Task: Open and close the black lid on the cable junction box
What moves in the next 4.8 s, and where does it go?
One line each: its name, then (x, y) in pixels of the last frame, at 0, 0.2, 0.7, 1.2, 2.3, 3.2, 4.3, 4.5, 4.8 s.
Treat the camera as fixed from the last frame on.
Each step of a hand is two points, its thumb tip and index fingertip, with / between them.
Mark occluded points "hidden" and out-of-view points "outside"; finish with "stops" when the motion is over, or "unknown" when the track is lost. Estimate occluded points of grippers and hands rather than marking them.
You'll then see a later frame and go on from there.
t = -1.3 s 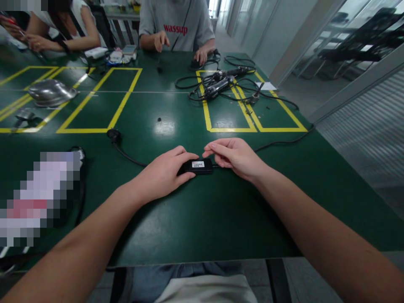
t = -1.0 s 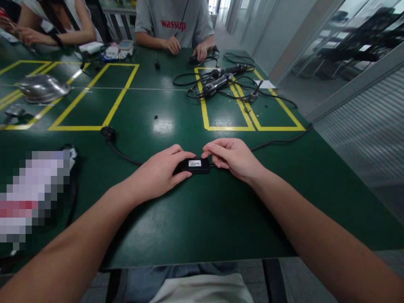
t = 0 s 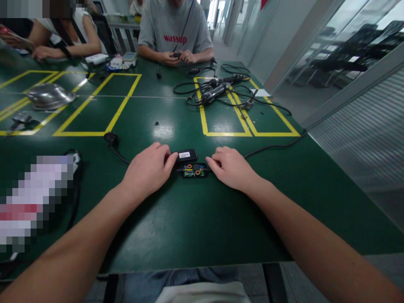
black lid with white label: (183, 156) (183, 156) (183, 156) (190, 155) (183, 154) (185, 156) (194, 170) stops
left hand: (174, 156)/(169, 162) (175, 160)/(166, 173) (177, 161)/(168, 166) (184, 161)/(189, 151) (179, 160)/(183, 153) (178, 161)/(168, 172) (190, 174)/(198, 167) stops

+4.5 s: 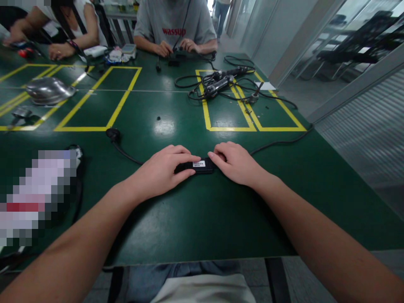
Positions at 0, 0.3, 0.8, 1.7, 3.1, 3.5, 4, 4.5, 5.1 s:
right hand: (206, 154)/(219, 163) (206, 155)/(219, 163) (205, 156)/(218, 163) (206, 157)/(205, 162) (202, 169)/(197, 162) stops

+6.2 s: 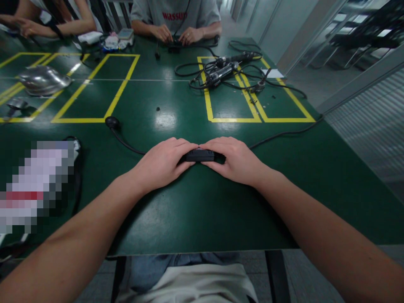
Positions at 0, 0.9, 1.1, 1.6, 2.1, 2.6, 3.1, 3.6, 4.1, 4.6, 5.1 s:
black lid with white label: (199, 152) (200, 152) (200, 152) (199, 153) (200, 149) (182, 141) stops
left hand: (193, 162)/(199, 151) (192, 161)/(199, 150) (191, 161)/(199, 150) (195, 161)/(200, 148) (195, 156)/(199, 144) (178, 141)/(178, 135) (184, 147)/(172, 161) (184, 145)/(172, 160) (184, 144)/(172, 159) (184, 146)/(173, 161) (185, 147)/(172, 161)
right hand: (203, 162)/(195, 154) (202, 161)/(195, 154) (201, 165)/(196, 152) (202, 164)/(196, 149) (202, 165)/(196, 140) (214, 143)/(222, 158) (208, 146)/(226, 160) (209, 144)/(227, 158) (209, 144)/(228, 158) (208, 145)/(227, 159) (206, 147)/(226, 160)

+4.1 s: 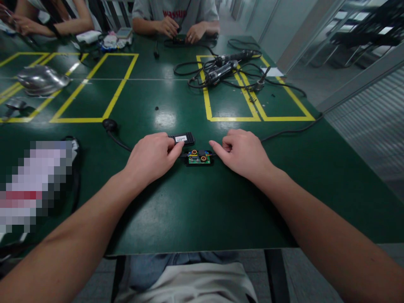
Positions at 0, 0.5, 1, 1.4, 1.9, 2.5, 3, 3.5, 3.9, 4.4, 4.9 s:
black lid with white label: (180, 139) (180, 139) (180, 139) (180, 139) (180, 139) (192, 142) (198, 156) (198, 156) (198, 156) (199, 156) (188, 143)
left hand: (182, 143)/(171, 159) (183, 145)/(171, 160) (184, 147)/(171, 160) (184, 148)/(170, 157) (185, 149)/(170, 158) (191, 150)/(193, 139) (196, 165)/(202, 151) (199, 163)/(203, 152) (198, 164)/(203, 152) (200, 162)/(205, 144) (186, 146)/(188, 140)
right hand: (208, 143)/(227, 157) (207, 145)/(226, 158) (205, 146)/(224, 160) (204, 147)/(224, 159) (204, 147)/(225, 159) (212, 143)/(216, 150) (210, 142)/(213, 146) (204, 147)/(208, 149) (204, 148)/(204, 153) (208, 144)/(210, 149) (212, 143)/(217, 155)

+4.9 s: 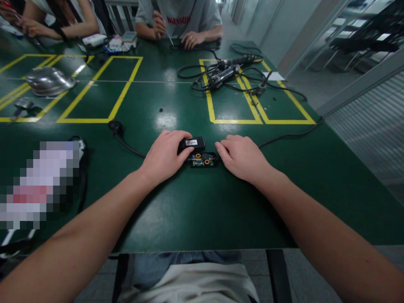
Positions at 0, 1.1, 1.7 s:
left hand: (189, 148)/(191, 141) (187, 145)/(174, 160) (189, 149)/(191, 141)
right hand: (214, 144)/(219, 157) (214, 144)/(227, 159) (211, 147)/(225, 161)

